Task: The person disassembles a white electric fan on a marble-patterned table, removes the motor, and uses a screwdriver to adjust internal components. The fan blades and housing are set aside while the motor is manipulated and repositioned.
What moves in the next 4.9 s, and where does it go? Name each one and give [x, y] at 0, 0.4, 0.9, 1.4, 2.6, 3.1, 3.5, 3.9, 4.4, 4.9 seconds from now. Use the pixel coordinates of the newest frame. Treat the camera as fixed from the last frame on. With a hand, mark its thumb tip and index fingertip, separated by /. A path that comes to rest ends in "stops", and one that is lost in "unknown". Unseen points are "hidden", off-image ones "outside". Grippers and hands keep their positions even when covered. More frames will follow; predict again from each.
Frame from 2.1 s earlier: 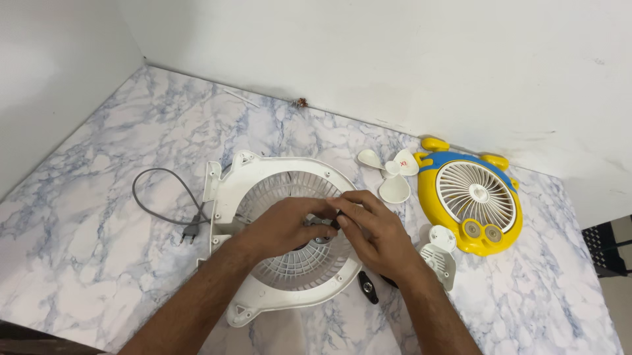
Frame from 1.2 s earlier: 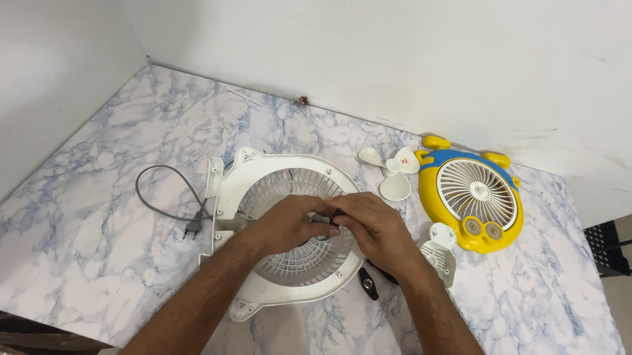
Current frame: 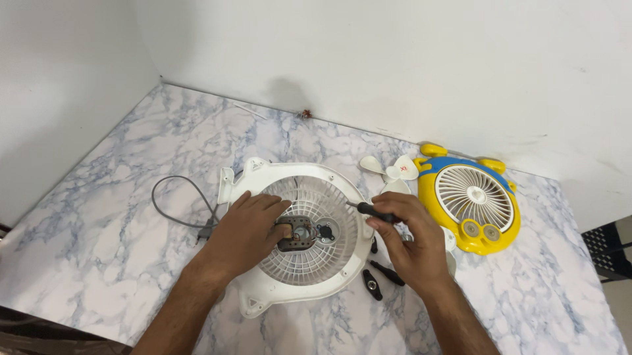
white fan housing with grille: [299, 235] [299, 235] [297, 231] [291, 235] [303, 223] [299, 214] [299, 214] [297, 215] [296, 214] [304, 229]
motor stator with yellow coil: [295, 234] [299, 232] [298, 232] [294, 236] [294, 224] [303, 216] [301, 214] [300, 213] [301, 213] [297, 222]
black-handled socket screwdriver: [373, 211] [400, 229] [390, 246] [391, 237] [394, 245] stops
left hand: [286, 231]/[288, 205] [295, 253]/[296, 207] [299, 258]/[289, 224] [307, 256]/[277, 222] [259, 203]/[237, 171] [300, 237]/[299, 187] [297, 239]/[299, 190] [293, 236]/[292, 193] [296, 236]/[296, 191] [297, 244]/[287, 200]
right hand: [372, 223]/[379, 208] [390, 245]/[398, 234] [393, 265]/[392, 256] [393, 261]/[391, 252] [351, 255]/[366, 204] [363, 233]/[377, 195] [368, 227]/[380, 187] [371, 224]/[380, 183] [369, 226]/[381, 183] [370, 234]/[378, 195]

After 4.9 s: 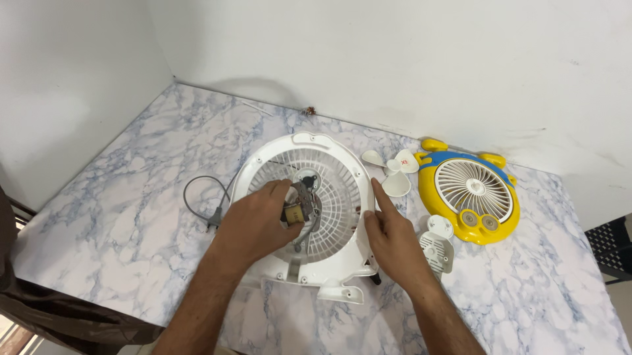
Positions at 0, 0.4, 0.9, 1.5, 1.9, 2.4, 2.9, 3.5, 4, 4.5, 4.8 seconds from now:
white fan housing with grille: [304, 211] [305, 225] stops
motor stator with yellow coil: [298, 205] [298, 210] [298, 213] [301, 220] [304, 224] [308, 230] stops
left hand: [298, 225]/[288, 184] [295, 229]/[290, 186] [292, 232]/[295, 190] [291, 236]/[299, 200] [295, 243]/[299, 204] [301, 244]/[306, 211] [303, 248]/[302, 220] [302, 253]/[307, 213] [302, 252]/[307, 212] [303, 253]/[306, 221] [302, 253]/[307, 209]
right hand: [366, 216]/[374, 181] [368, 222]/[373, 194] [363, 221]/[371, 189] [333, 244]/[316, 237] [329, 250]/[317, 249] [338, 228]/[321, 204] [323, 250]/[320, 223] [323, 247]/[319, 217] [322, 247]/[321, 219] [322, 248]/[321, 221] [322, 249]/[321, 225]

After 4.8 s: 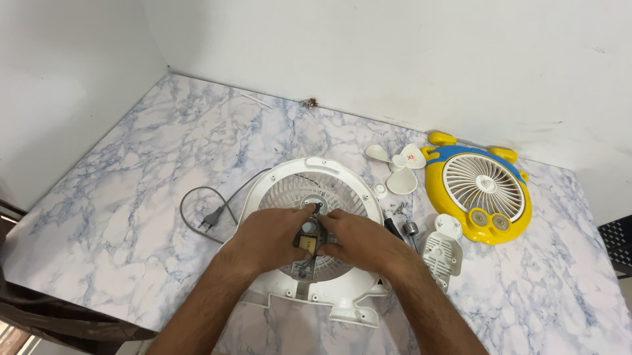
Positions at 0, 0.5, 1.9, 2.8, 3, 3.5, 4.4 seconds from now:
white fan housing with grille: [311, 232] [311, 232] [290, 235] [281, 234] [281, 232] [286, 228] [288, 210]
motor stator with yellow coil: [309, 237] [302, 226] stops
metal rotor with shaft: [410, 229] [410, 229] [410, 229] [410, 229] [410, 229] [410, 229] [417, 208]
left hand: [302, 258]/[307, 211] [289, 276]/[272, 243] [233, 205]/[245, 177] [311, 224]/[321, 222] [318, 226]/[319, 223] [338, 267]/[348, 247] [341, 234]/[362, 205]
right hand: [322, 254]/[322, 228] [341, 211]/[341, 185] [342, 255]/[344, 211] [409, 217]/[398, 202] [407, 216]/[396, 202] [411, 227]/[407, 208] [419, 215]/[416, 200]

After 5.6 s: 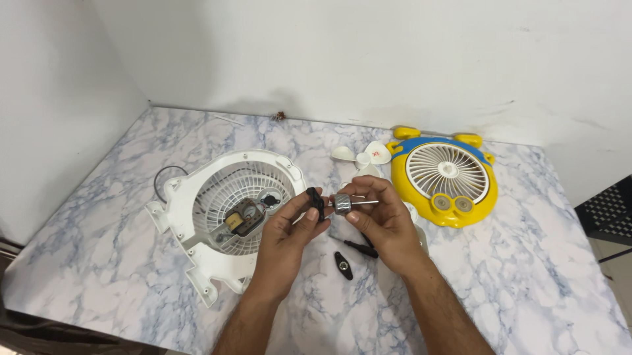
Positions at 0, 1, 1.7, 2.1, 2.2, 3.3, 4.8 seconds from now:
metal rotor with shaft: [343, 203] [327, 212] [312, 223] [291, 223] [286, 223] [317, 208] [313, 200]
black bearing bracket: [316, 204] [313, 208] [304, 223] [299, 218] [295, 218] [305, 205] [301, 200]
black bearing bracket: [343, 265] [343, 265] [343, 265] [337, 261] [334, 251] [348, 206] [358, 197]
left hand: [314, 210]/[320, 193] [315, 223]/[313, 205] [315, 233]/[304, 209] [306, 228]/[291, 200] [303, 225]/[289, 201] [317, 216]/[307, 196] [309, 209]/[307, 189]
right hand: [350, 216]/[354, 182] [339, 226]/[334, 206] [337, 256]/[341, 241] [332, 275]/[343, 259] [330, 263]/[339, 253] [344, 225]/[346, 202] [356, 213]/[353, 194]

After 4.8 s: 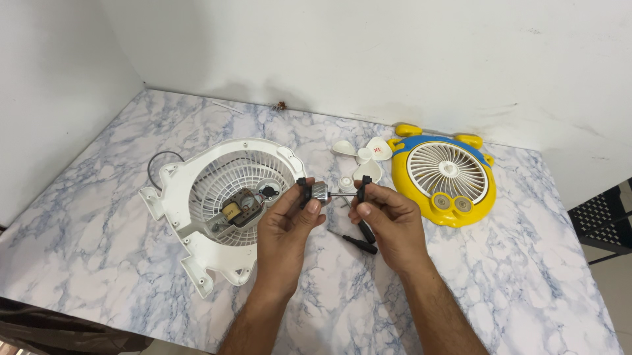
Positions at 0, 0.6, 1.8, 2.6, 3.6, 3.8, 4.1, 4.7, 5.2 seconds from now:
metal rotor with shaft: [320, 192] [338, 199] [330, 199] [327, 198] [321, 211] [320, 211] [318, 207] [312, 207] [310, 204]
black bearing bracket: [304, 192] [322, 198] [322, 190] [328, 185] [320, 196] [321, 196] [317, 191] [302, 197] [296, 204]
black bearing bracket: [362, 191] [352, 197] [339, 202] [325, 212] [320, 225] [320, 224] [319, 220] [313, 212] [323, 203]
left hand: [316, 202]/[314, 181] [334, 213]/[323, 183] [318, 204]/[328, 186] [317, 213]/[323, 181] [319, 229]/[306, 185] [318, 229]/[306, 186] [320, 228]/[303, 185] [325, 221]/[296, 185] [321, 216]/[297, 183]
right hand: [363, 208]/[360, 188] [350, 212]/[347, 193] [337, 226]/[344, 191] [335, 232]/[347, 182] [335, 242]/[344, 181] [333, 235]/[338, 185] [330, 232]/[343, 179] [325, 227]/[327, 207] [331, 211]/[332, 205]

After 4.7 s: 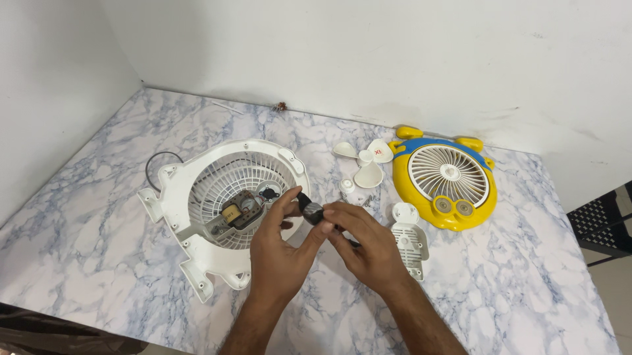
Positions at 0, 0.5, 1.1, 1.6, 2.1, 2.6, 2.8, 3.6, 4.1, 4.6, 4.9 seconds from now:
metal rotor with shaft: [313, 211] [311, 208] [305, 209] [301, 207] [289, 206] [294, 213] stops
black bearing bracket: [303, 201] [297, 208] [291, 206] [287, 202] [275, 202] [280, 206] [277, 205] [278, 214] [275, 214] [279, 213] [278, 210]
black bearing bracket: [315, 217] [325, 207] [317, 209] [312, 210] [300, 210] [304, 217] [303, 215] stops
left hand: [327, 225]/[298, 189] [322, 221]/[298, 186] [317, 224]/[290, 184] [315, 233]/[283, 180] [302, 230]/[273, 180] [306, 240]/[279, 183] [305, 238]/[274, 181] [305, 232]/[283, 188] stops
right hand: [327, 232]/[329, 212] [332, 215]/[334, 209] [338, 227]/[333, 208] [323, 219]/[331, 214] [312, 229]/[321, 214] [317, 229]/[321, 228] [318, 230]/[319, 219] [318, 227]/[316, 214] [315, 229]/[315, 216] [319, 224]/[320, 218] [317, 223]/[319, 215]

